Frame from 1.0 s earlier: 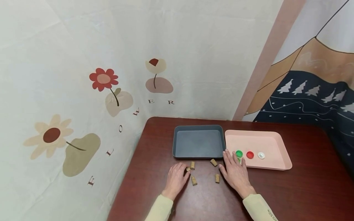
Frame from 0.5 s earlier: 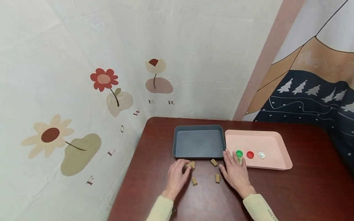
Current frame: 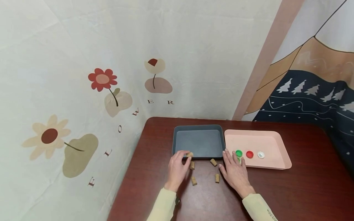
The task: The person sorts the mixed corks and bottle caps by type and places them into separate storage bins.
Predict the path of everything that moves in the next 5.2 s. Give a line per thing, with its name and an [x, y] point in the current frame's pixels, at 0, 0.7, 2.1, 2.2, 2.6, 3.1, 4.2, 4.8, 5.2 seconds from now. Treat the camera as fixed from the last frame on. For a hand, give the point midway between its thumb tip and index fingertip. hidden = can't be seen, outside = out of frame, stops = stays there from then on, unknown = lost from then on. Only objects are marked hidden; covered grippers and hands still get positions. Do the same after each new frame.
small tan cork: [190, 154] [193, 147] stops
left hand: [185, 155] [189, 147] [190, 147] [191, 147] [190, 155] [195, 170] [193, 182] [191, 182] [189, 181]

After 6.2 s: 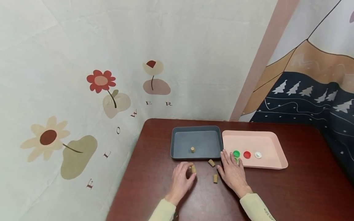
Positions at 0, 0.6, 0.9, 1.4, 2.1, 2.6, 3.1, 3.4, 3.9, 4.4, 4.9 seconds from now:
tan cork: [193, 169] [192, 154] [189, 148] [188, 146] hidden hidden hidden [185, 147] stops
left hand: [189, 170] [188, 155] [185, 149] [184, 146] [186, 146] [188, 149] [188, 154] [189, 160] [202, 175] [213, 180] [214, 180]

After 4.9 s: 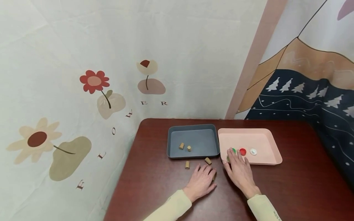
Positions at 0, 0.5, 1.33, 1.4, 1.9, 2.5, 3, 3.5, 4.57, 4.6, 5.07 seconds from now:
tan cork: [213, 178] [213, 177] [201, 171] [200, 170] [193, 160] [189, 143] [194, 143] [195, 146] stops
left hand: [211, 178] [208, 179] [198, 171] [197, 170] [189, 161] [186, 144] [191, 143] [192, 145] [189, 149] [189, 150] [188, 158]

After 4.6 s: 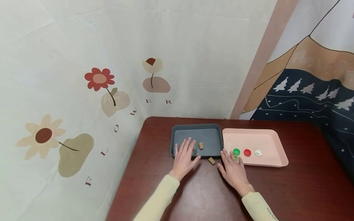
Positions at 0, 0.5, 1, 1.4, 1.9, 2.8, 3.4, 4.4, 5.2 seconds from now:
tan cork: [191, 164] [191, 164] [191, 164] [191, 164] [191, 164] [193, 167] [191, 166] [192, 150] [195, 138]
left hand: [193, 149] [191, 158] [192, 167] [190, 169] [187, 166] [188, 167] [187, 166] [189, 150] [192, 138]

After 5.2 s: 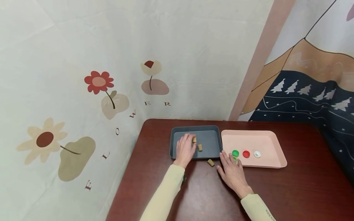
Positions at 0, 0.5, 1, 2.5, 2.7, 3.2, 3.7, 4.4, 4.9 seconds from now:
tan cork: [194, 139] [196, 141] [196, 143] [213, 133] stops
left hand: [191, 139] [192, 140] [192, 142] [192, 155] [195, 161] [206, 168] [212, 170] [205, 169] [204, 172]

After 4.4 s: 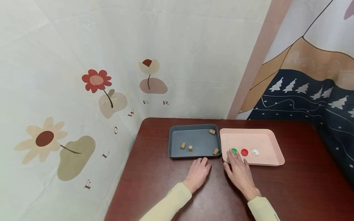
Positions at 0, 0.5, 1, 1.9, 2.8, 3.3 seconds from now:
tan cork: hidden hidden hidden [194, 158] [195, 144] [198, 141]
left hand: [203, 168] [202, 171] [201, 170] [190, 158] [192, 144] [195, 140]
right hand: [222, 158] [218, 158] [215, 159] [213, 160] stops

